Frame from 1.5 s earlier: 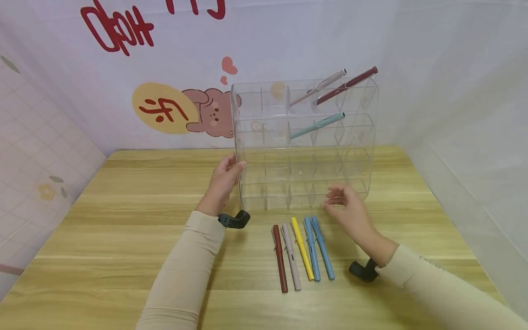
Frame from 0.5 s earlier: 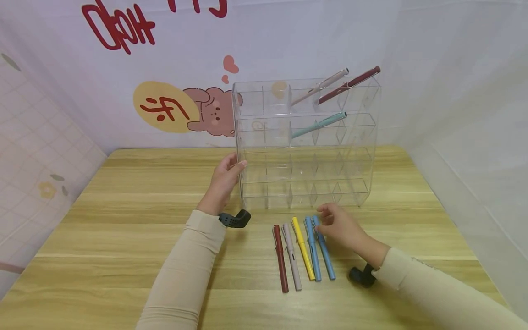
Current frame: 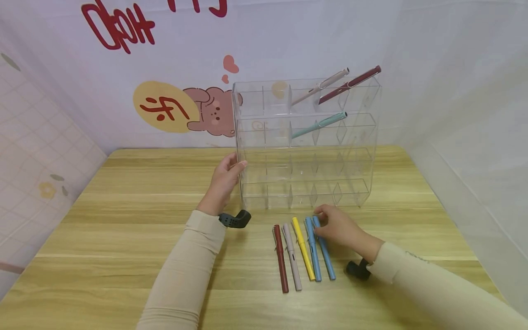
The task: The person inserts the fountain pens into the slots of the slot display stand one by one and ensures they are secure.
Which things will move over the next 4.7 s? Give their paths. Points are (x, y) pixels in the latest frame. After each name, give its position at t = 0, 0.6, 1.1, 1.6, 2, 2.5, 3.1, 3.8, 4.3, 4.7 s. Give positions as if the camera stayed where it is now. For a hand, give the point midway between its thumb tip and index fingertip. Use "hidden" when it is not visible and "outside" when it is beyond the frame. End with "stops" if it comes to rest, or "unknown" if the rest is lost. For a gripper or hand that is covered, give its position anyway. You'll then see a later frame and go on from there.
light blue fountain pen: (325, 248) (328, 248) (329, 248) (331, 242) (334, 225) (346, 197) (362, 171) (381, 130) (387, 112) (372, 112)
right hand: (315, 225) (316, 226) (317, 226) (321, 214) (331, 196) (352, 170) (380, 145) (415, 108) (422, 96) (407, 97)

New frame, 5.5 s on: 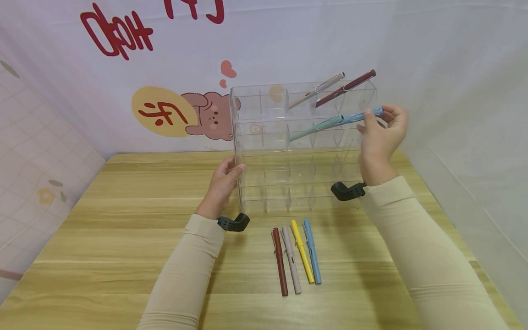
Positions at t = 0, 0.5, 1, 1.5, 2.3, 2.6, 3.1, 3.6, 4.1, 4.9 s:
right hand: (376, 105) (369, 109) (366, 110) (365, 111) (371, 118) (360, 147) (333, 186) (317, 211) (307, 222) (303, 228)

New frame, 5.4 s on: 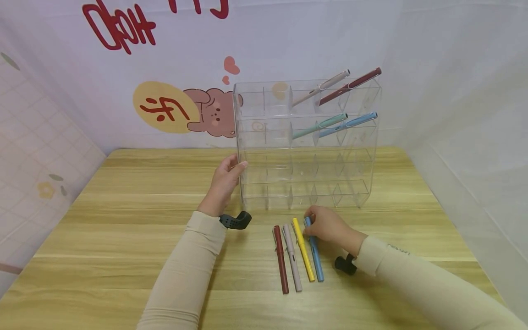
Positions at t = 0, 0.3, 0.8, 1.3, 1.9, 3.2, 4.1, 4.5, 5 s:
light blue fountain pen: (314, 249) (315, 249) (317, 245) (318, 231) (325, 199) (332, 157) (325, 151) (320, 155) (317, 163)
right hand: (306, 228) (306, 228) (309, 221) (315, 202) (333, 170) (359, 140) (346, 138) (339, 143) (334, 152)

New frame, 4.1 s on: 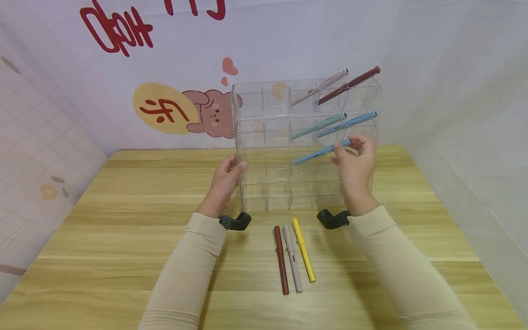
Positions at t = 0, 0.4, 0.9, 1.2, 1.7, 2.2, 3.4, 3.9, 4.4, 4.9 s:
light blue fountain pen: (323, 152) (318, 156) (315, 164) stops
right hand: (344, 140) (337, 144) (332, 153) (333, 155) (334, 157) (334, 155) (314, 205) (300, 219) (293, 228) (290, 229)

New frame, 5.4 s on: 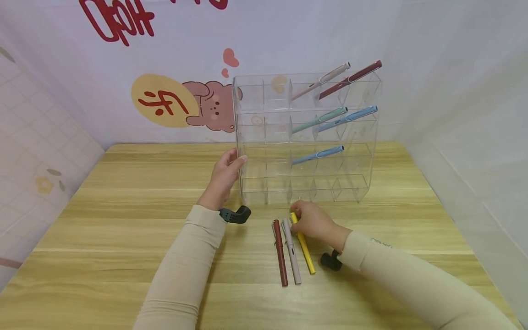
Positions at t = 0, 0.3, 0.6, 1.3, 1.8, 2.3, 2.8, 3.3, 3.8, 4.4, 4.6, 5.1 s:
yellow fountain pen: (303, 243) (303, 243) (304, 244) (307, 238) (317, 225) (332, 207) (351, 184) (364, 167) (369, 148) (371, 138) (368, 137) (356, 142)
right hand: (292, 221) (292, 223) (292, 224) (295, 216) (309, 198) (332, 179) (356, 157) (379, 140) (392, 126) (397, 119) (394, 121) (380, 128)

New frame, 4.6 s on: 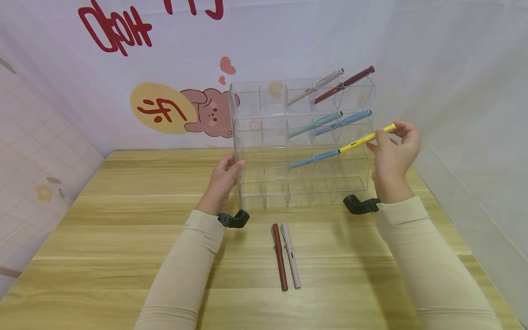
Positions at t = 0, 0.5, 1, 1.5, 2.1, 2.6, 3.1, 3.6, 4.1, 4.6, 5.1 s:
yellow fountain pen: (363, 140) (351, 145) (345, 150) (341, 153) stops
right hand: (388, 124) (375, 131) (365, 139) (361, 142) (359, 145) (360, 148) (370, 154) (347, 187) (313, 207) (296, 217) (285, 225)

